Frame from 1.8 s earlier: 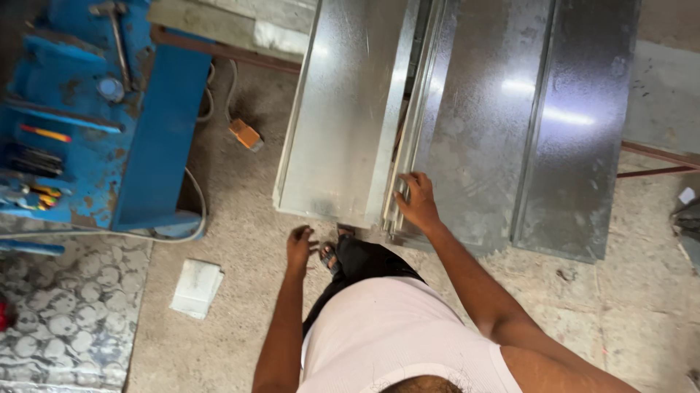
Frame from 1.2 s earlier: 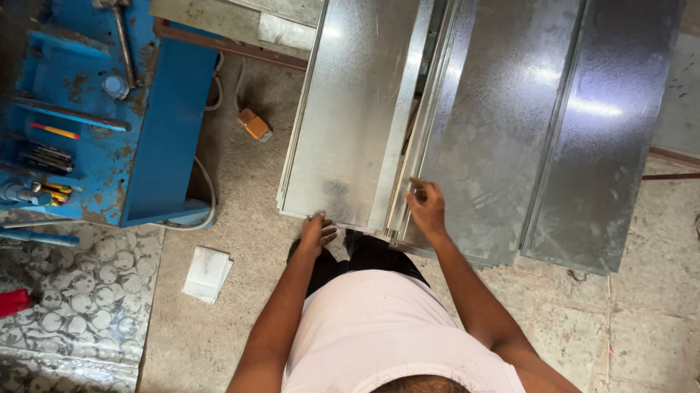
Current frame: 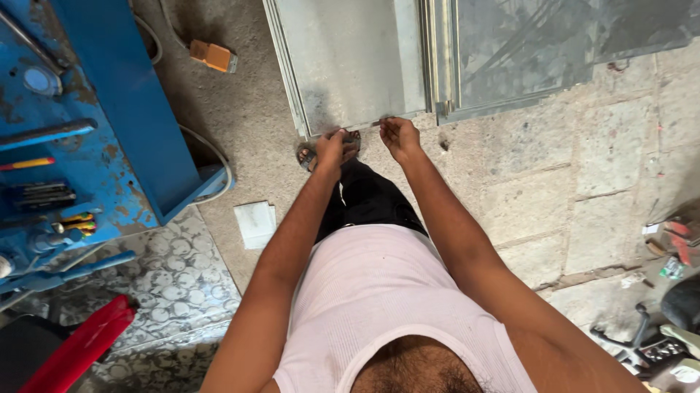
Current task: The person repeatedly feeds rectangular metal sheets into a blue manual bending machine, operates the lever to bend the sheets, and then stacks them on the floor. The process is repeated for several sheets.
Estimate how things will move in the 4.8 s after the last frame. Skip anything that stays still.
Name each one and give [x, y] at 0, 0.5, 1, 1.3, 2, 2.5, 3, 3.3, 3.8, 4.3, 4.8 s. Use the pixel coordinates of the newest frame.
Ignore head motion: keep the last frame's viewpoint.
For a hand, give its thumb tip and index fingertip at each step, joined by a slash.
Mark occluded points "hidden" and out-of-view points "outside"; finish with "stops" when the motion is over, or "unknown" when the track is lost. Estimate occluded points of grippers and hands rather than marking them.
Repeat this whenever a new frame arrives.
long galvanized metal sheet with folded edge: [348, 57] [346, 68] [340, 65] [333, 44] outside [25, 50] outside outside outside outside [4, 168]
left hand: [342, 131]/[342, 129] [344, 130]/[341, 129] [350, 139]/[337, 133] [332, 137]/[330, 138] [279, 127]/[284, 127] [177, 172]/[180, 179] [103, 194]/[106, 200] [104, 194]/[105, 198] [165, 198]/[172, 194] [120, 220]/[130, 217] [129, 209]/[138, 205]
right hand: [391, 119]/[386, 119] [386, 124]/[381, 123] [382, 140]/[371, 141] [371, 146]/[368, 141] [338, 55]/[349, 52] [254, 110]/[256, 90] [172, 118]/[184, 111] [165, 138]/[173, 138] [144, 150]/[152, 150] [219, 143]/[222, 141] [190, 125]/[195, 126]

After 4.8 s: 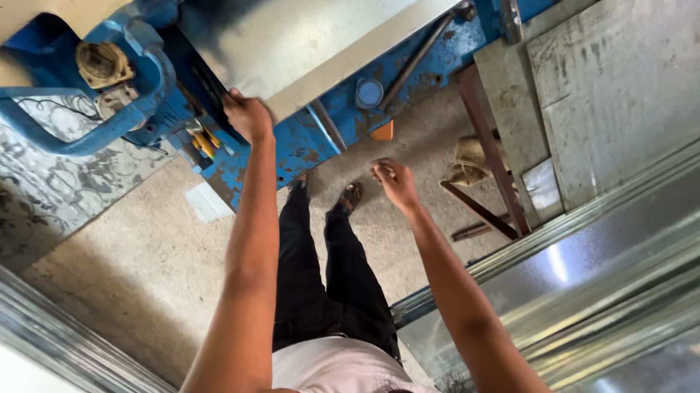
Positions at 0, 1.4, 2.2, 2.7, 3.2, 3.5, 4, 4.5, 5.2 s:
long galvanized metal sheet with folded edge: [323, 42] outside outside outside outside outside outside outside outside
left hand: [234, 92]/[239, 95] [229, 69]/[232, 76] [214, 60]/[215, 61] [221, 69]/[224, 75] [188, 86]/[189, 93] [191, 66]/[189, 71] [198, 33]/[197, 49] [194, 38]/[193, 52] [239, 85]/[241, 93]
right hand: [377, 166]/[374, 165] [317, 56]/[322, 74] [303, 54]/[305, 62] [304, 61]/[305, 73] [272, 69]/[279, 87] [283, 71]/[286, 85] [295, 64]/[295, 72] [290, 61]/[289, 70] [326, 90]/[328, 96]

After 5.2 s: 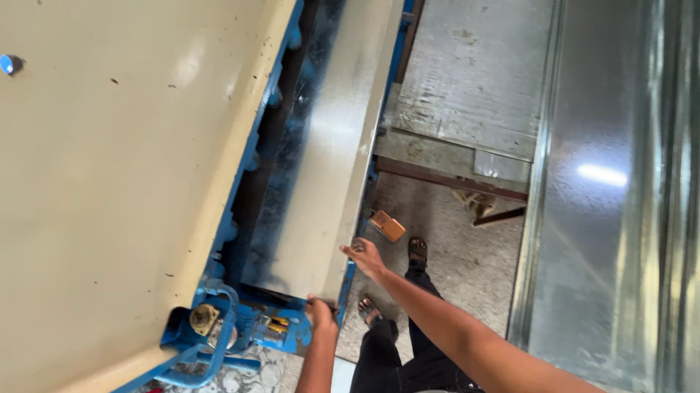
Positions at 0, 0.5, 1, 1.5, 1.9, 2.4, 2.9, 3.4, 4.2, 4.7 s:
long galvanized metal sheet with folded edge: [328, 142] [424, 165] [628, 182] outside outside outside outside outside outside outside
left hand: [306, 290]/[314, 294] [402, 320]/[413, 338] [499, 305]/[489, 306] outside/[669, 299] outside outside outside outside outside [607, 351]/[605, 346]
right hand: [340, 246]/[347, 247] [418, 298]/[414, 292] [576, 298]/[574, 297] outside outside outside outside outside outside outside

